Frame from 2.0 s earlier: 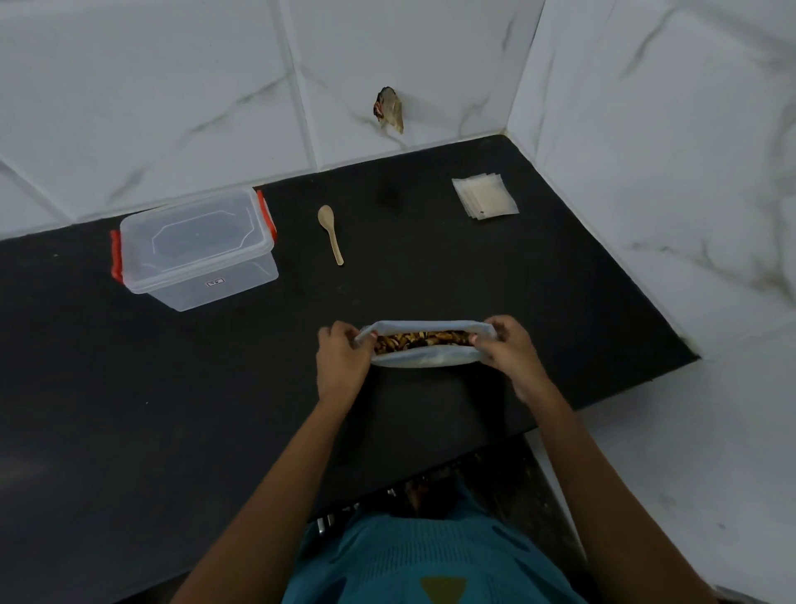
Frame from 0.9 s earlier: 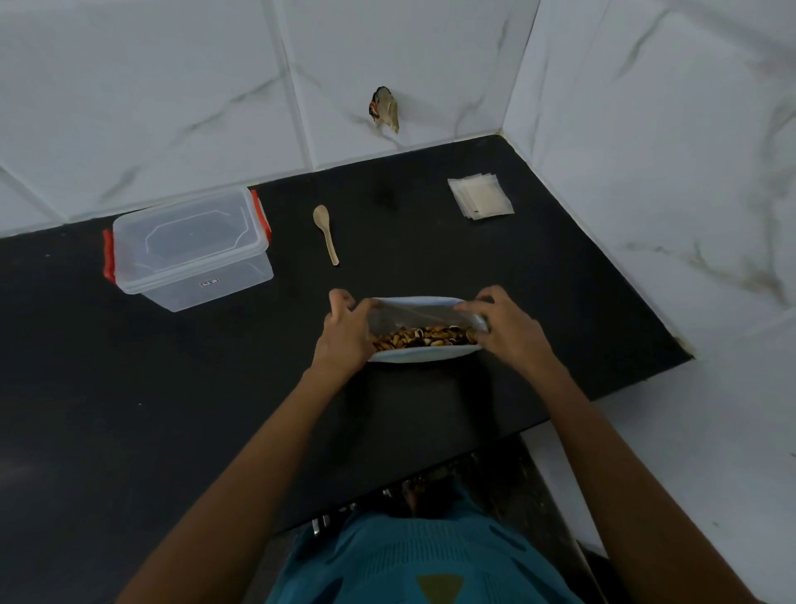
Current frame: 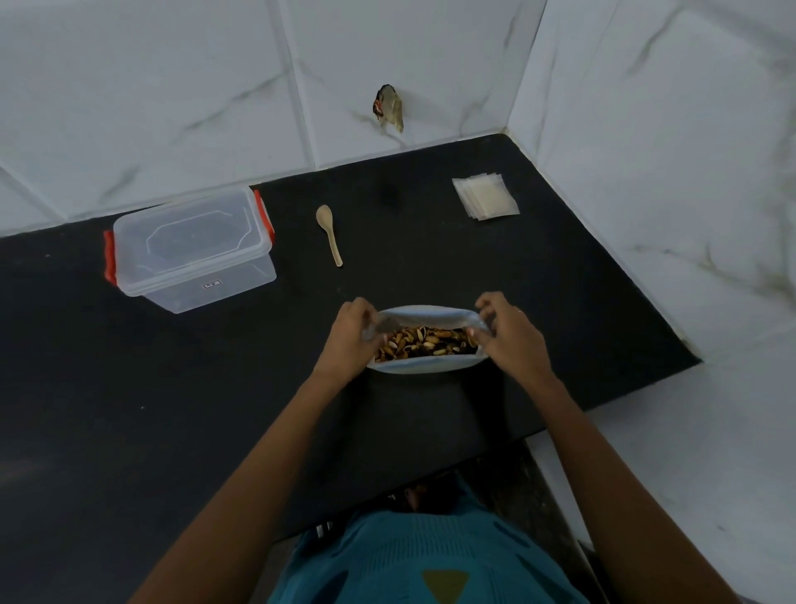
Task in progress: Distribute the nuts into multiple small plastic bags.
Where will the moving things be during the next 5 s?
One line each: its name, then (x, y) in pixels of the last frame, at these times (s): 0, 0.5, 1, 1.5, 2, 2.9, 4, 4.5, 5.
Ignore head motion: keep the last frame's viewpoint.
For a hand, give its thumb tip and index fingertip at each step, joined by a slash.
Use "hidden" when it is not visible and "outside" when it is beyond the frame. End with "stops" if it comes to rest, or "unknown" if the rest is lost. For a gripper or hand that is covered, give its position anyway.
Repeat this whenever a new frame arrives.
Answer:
left hand: (382, 333)/(380, 322) (373, 310)/(362, 291) (365, 307)/(350, 291) (366, 333)/(360, 341) (370, 340)/(377, 337) (382, 358)/(383, 342) (366, 331)/(386, 328) (375, 342)/(357, 327) (382, 334)/(396, 300)
right hand: (470, 328)/(472, 309) (472, 317)/(470, 304) (475, 315)/(484, 309) (476, 326)/(490, 328) (481, 339)/(483, 331) (471, 352)/(474, 332) (479, 347)/(467, 341) (478, 341)/(486, 336) (482, 332)/(463, 315)

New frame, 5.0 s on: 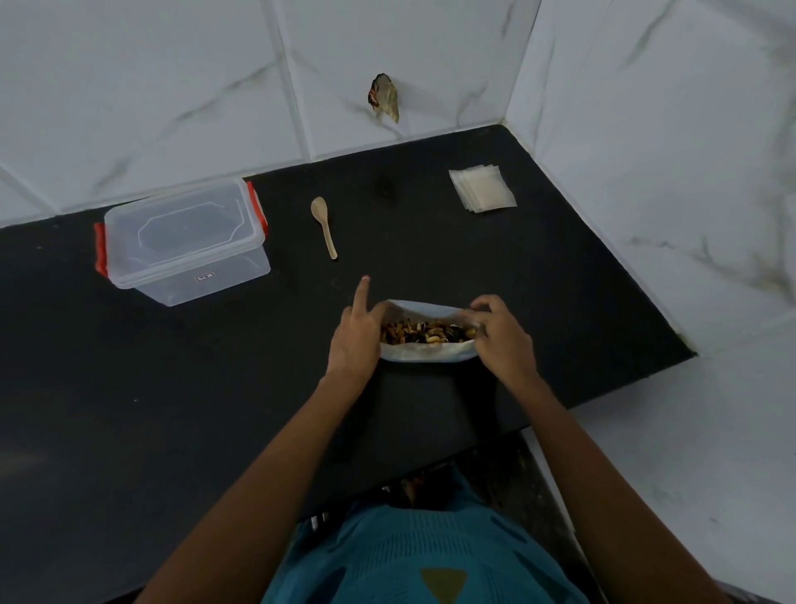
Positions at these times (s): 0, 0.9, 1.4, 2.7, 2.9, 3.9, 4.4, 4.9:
white plastic bag of mixed nuts: (428, 331) (424, 330) (418, 332) (441, 315) stops
left hand: (375, 327)/(390, 293) (376, 346)/(400, 287) (381, 333)/(357, 305) (419, 316)/(417, 294) (414, 295)/(414, 279) (477, 187)/(464, 191) (483, 183)/(477, 186) (478, 193)/(466, 189)
right hand: (476, 325)/(458, 308) (460, 343)/(458, 300) (460, 329)/(455, 325) (463, 317)/(466, 312) (470, 286)/(470, 282) (498, 187)/(505, 183) (501, 187)/(505, 184) (513, 182)/(510, 180)

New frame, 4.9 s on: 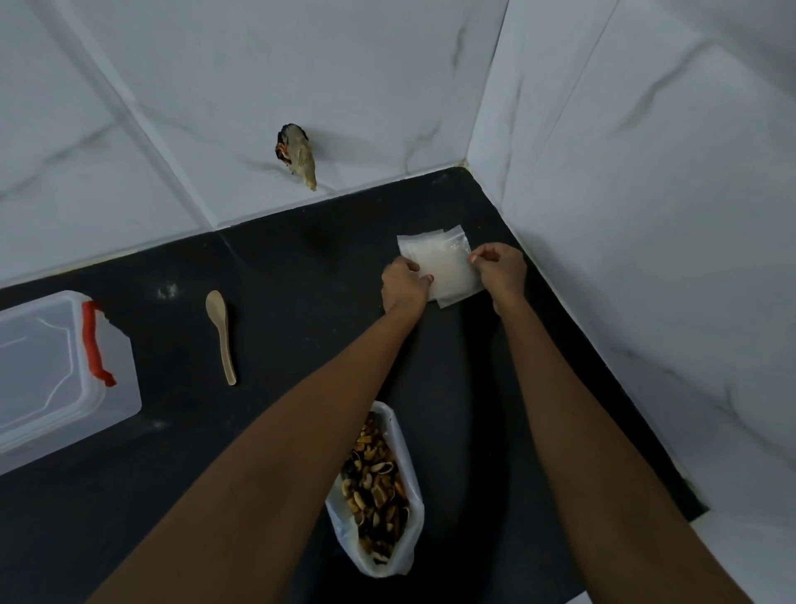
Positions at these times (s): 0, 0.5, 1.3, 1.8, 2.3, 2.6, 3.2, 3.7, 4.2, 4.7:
small clear zip bag: (450, 264) (442, 271) (254, 543) outside outside outside (213, 594) (229, 582) outside (202, 575)
left hand: (429, 276)/(414, 267) (416, 260)/(410, 260) (224, 498)/(244, 464) (190, 598)/(172, 595) (177, 600)/(182, 597) (195, 590)/(198, 590) (192, 583)/(185, 552) (200, 599)/(219, 558) outside/(218, 548) outside/(222, 506)
right hand: (473, 258)/(470, 255) (460, 266)/(463, 257) (294, 520)/(278, 492) (202, 603)/(206, 603) outside (222, 588)/(225, 569) (242, 574)/(241, 551) (273, 571)/(265, 547) (252, 573)/(241, 594) (223, 555)/(222, 544)

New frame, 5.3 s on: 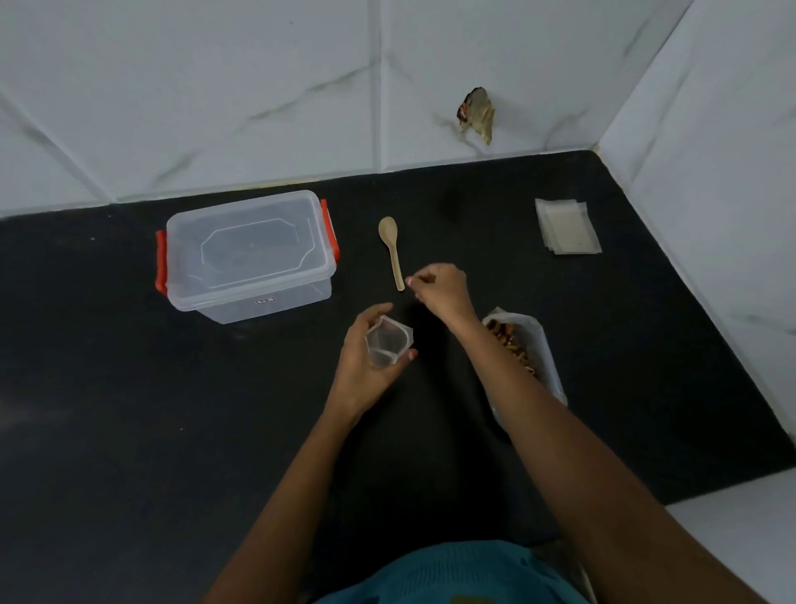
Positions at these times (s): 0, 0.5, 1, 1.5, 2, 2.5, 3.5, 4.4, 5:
small clear zip bag: (388, 341) (377, 328) (418, 364) (468, 405) (482, 414) (491, 416) (488, 414) (486, 379) (489, 382)
small wooden spoon: (392, 250) (391, 244) (478, 295) (573, 388) (568, 397) (566, 399) (567, 402) (556, 392) (532, 406)
left hand: (415, 354)/(394, 304) (403, 334)/(384, 303) (443, 372)/(436, 339) (494, 417)/(481, 368) (506, 430)/(502, 397) (513, 429)/(516, 405) (511, 428)/(511, 402) (512, 403)/(489, 349) (517, 396)/(491, 355)
right hand: (407, 277)/(406, 282) (396, 259)/(397, 263) (490, 305)/(490, 300) (590, 388)/(587, 382) (582, 395)/(573, 390) (588, 398)/(581, 394) (593, 407)/(589, 408) (589, 395)/(578, 389) (535, 409)/(531, 392)

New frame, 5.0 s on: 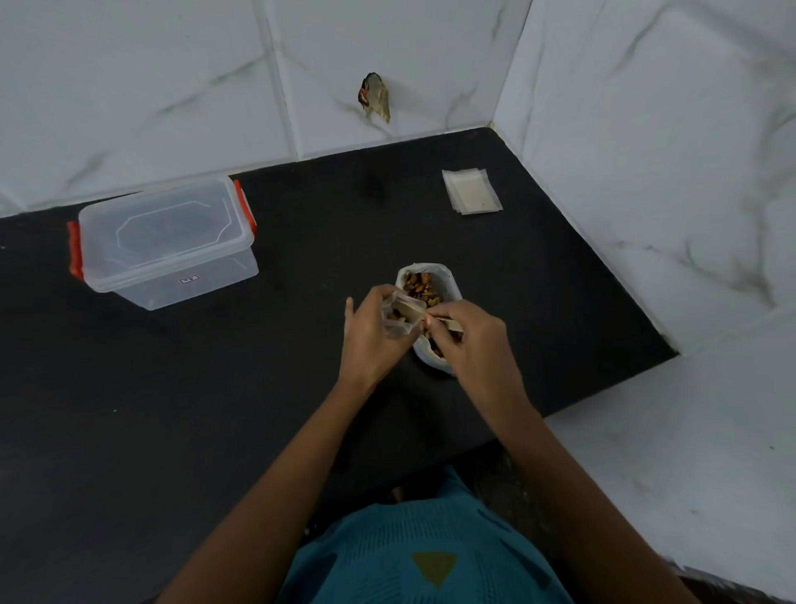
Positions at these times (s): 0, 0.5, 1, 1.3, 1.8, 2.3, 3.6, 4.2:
small wooden spoon: (427, 318) (428, 311) (463, 294) (449, 286) (453, 282) (450, 290) (452, 298) (442, 302)
left hand: (424, 322)/(400, 292) (423, 325)/(398, 290) (407, 328)/(393, 294) (414, 326)/(401, 297) (414, 323)/(408, 296) (414, 321)/(408, 297) (417, 331)/(402, 291) (424, 329)/(402, 292)
right hand: (428, 319)/(424, 307) (436, 322)/(432, 312) (475, 295)/(469, 289) (454, 288)/(452, 282) (458, 285)/(455, 280) (457, 287)/(450, 286) (471, 300)/(464, 300) (463, 300)/(456, 296)

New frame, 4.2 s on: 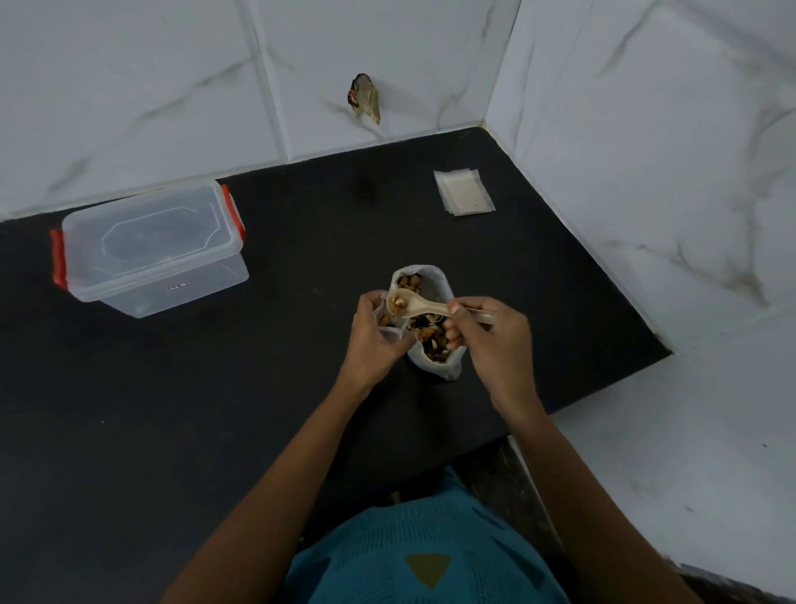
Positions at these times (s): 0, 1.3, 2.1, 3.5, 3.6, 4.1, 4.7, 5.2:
small clear zip bag: (391, 321) (380, 335) (391, 338) (397, 340) (396, 339) (398, 342) (396, 336) (394, 334)
small wooden spoon: (433, 308) (456, 315) (446, 311) (446, 319) (446, 318) (437, 315) (435, 302) (439, 304)
left hand: (416, 333)/(393, 297) (397, 348)/(388, 311) (404, 349)/(400, 319) (408, 353)/(407, 323) (408, 353)/(407, 323) (409, 357)/(410, 326) (414, 344)/(415, 324) (410, 343)/(410, 319)
right hand: (454, 305)/(447, 301) (465, 315)/(459, 309) (462, 308)/(455, 309) (463, 317)/(458, 317) (466, 317)/(459, 317) (451, 307)/(446, 307) (452, 298)/(447, 298) (455, 303)/(449, 305)

